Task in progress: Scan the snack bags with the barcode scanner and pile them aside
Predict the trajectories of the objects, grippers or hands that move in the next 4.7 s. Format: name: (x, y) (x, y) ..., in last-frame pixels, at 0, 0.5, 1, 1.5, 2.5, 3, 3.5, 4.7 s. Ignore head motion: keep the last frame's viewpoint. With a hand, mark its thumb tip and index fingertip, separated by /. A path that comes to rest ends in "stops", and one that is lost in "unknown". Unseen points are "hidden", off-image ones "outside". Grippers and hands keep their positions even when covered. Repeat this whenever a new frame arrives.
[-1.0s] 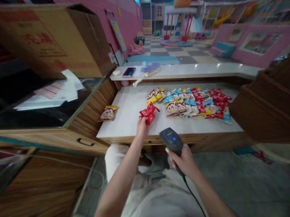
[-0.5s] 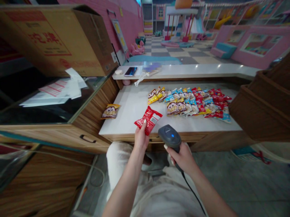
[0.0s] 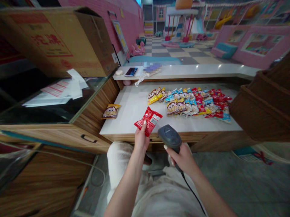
red snack bag: (149, 121) (121, 107) (115, 111) (120, 112) stops
yellow snack bag: (172, 108) (172, 108) (172, 108) (172, 108) (156, 113) (157, 115) (158, 115) (109, 109)
left hand: (147, 119)/(146, 121) (123, 112)/(120, 104) (122, 116)/(120, 109) (157, 115)/(154, 104) (153, 111)/(152, 109) (153, 111)/(155, 110) (153, 111)/(155, 110) (131, 109)/(124, 101)
right hand: (164, 147)/(170, 153) (164, 148)/(170, 154) (164, 146)/(170, 153) (169, 145)/(174, 150) (168, 145)/(174, 152) (166, 142)/(171, 149) stops

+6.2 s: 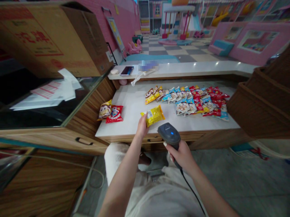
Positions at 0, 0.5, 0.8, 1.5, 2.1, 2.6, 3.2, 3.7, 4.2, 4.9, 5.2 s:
gray barcode scanner: (170, 137) (169, 135) (170, 136) (169, 136) (170, 136) (185, 138) (183, 137) (170, 136) stops
yellow snack bag: (154, 115) (155, 117) (155, 117) (116, 98) (103, 104) stops
blue snack bag: (182, 107) (182, 107) (182, 107) (182, 107) (182, 107) (184, 106) (169, 106) (154, 114) (154, 114) (136, 99) (123, 99)
left hand: (147, 111)/(150, 113) (150, 113)/(152, 114) (149, 113)/(150, 114) (118, 105)/(116, 100) (127, 107)/(121, 98) (181, 116)/(182, 103) (168, 109)/(166, 106) (149, 109)/(151, 111) (149, 110)/(151, 111) (135, 101)/(135, 97) (126, 101)/(126, 100)
right hand: (163, 144)/(169, 151) (162, 143)/(169, 151) (162, 143)/(169, 150) (161, 143)/(169, 151) (163, 143)/(169, 150) (177, 145)/(184, 152) (175, 144)/(182, 154) (164, 143)/(170, 150) (162, 141)/(169, 149) (165, 142)/(170, 147) (165, 142)/(169, 145)

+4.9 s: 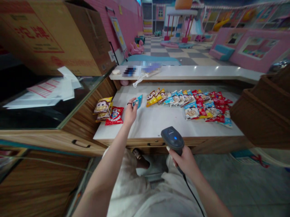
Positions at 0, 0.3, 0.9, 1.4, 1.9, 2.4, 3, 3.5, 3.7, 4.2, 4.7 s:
blue snack bag: (138, 102) (125, 100) (123, 103) (123, 103) (123, 103) (123, 103) (123, 103) hidden hidden hidden hidden
yellow snack bag: (151, 98) (151, 98) (153, 97) (148, 104) (153, 117) (153, 117) (146, 108) (121, 99) stops
yellow snack bag: (157, 96) (157, 96) (157, 96) (157, 96) (157, 96) (157, 96) (157, 96) (157, 96) (157, 96) (159, 95) (151, 106)
left hand: (137, 103)/(136, 99) (127, 103)/(127, 101) (157, 105)/(154, 94) (143, 102)/(144, 99) (145, 112)/(147, 112) (145, 112)/(147, 113) (139, 105)/(140, 102) (132, 107)/(128, 100) (136, 104)/(132, 96) (159, 101)/(159, 92) (144, 102)/(147, 101)

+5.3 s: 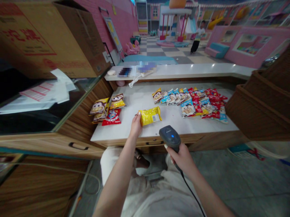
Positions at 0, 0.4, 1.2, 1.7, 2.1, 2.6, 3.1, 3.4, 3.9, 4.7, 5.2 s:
gray barcode scanner: (171, 139) (170, 139) (172, 139) (173, 138) (175, 136) (178, 137) (173, 140) (170, 140) (165, 138) (168, 139) (174, 138)
yellow snack bag: (150, 116) (150, 116) (126, 101) (128, 103) stops
yellow snack bag: (158, 96) (158, 96) (158, 96) (158, 96) (158, 96) (159, 93) (150, 112) (153, 117) (153, 117) (151, 116) (123, 100)
left hand: (142, 111)/(143, 112) (141, 110)/(142, 112) (129, 106)/(131, 102) (130, 111)/(130, 106) (154, 105)/(152, 96) (162, 96)/(159, 90) (140, 109)/(145, 109) (146, 112)/(149, 111) (149, 114)/(150, 111) (147, 113)/(147, 111) (134, 104)/(128, 98)
right hand: (165, 146)/(170, 151) (164, 147)/(170, 153) (166, 147)/(171, 153) (167, 146)/(172, 152) (170, 143)/(175, 149) (172, 143)/(177, 150) (167, 147)/(172, 151) (164, 148)/(170, 154) (161, 146)/(165, 149) (162, 146)/(168, 152) (168, 145)/(174, 151)

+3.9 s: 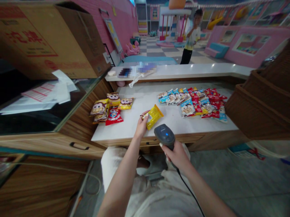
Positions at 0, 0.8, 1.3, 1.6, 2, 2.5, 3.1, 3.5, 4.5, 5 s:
gray barcode scanner: (165, 137) (168, 138) (175, 138) (175, 136) (182, 137) (173, 125) (170, 125) (170, 124) (190, 133) (195, 134)
yellow snack bag: (153, 116) (151, 116) (123, 100) (126, 101) stops
blue snack bag: (163, 97) (163, 97) (163, 97) (163, 97) (164, 96) (151, 111) (151, 111) (150, 110) (120, 103) (120, 103)
left hand: (149, 114)/(150, 111) (147, 113)/(148, 111) (134, 104)/(129, 98) (148, 103)/(145, 95) (169, 102)/(169, 95) (146, 110)/(147, 107) (149, 111)/(147, 110) (149, 110)/(147, 109) (165, 110)/(161, 100) (192, 113)/(189, 105)
right hand: (161, 145)/(165, 149) (162, 145)/(168, 152) (168, 145)/(174, 151) (170, 143)/(175, 149) (176, 142)/(181, 149) (168, 131)/(169, 134) (165, 129)/(167, 133) (165, 129)/(167, 131) (183, 136)/(185, 141) (188, 137)/(189, 143)

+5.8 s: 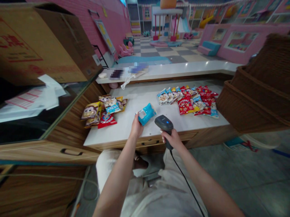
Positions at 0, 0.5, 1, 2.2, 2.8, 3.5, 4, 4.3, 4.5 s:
gray barcode scanner: (165, 127) (164, 129) (165, 128) (173, 126) (171, 126) (161, 126) stops
blue snack bag: (146, 114) (146, 115) (146, 114) (105, 103) stops
blue snack bag: (162, 96) (162, 96) (162, 96) (162, 96) (154, 104) (145, 113) (145, 113) (142, 111) (135, 104)
left hand: (139, 110)/(142, 111) (142, 112)/(145, 111) (140, 111)/(142, 112) (163, 103)/(160, 94) unknown
right hand: (160, 132)/(162, 136) (159, 135)/(162, 136) (160, 134)/(161, 134) (166, 132)/(169, 136) (166, 132)/(169, 136) (157, 133)/(159, 137) stops

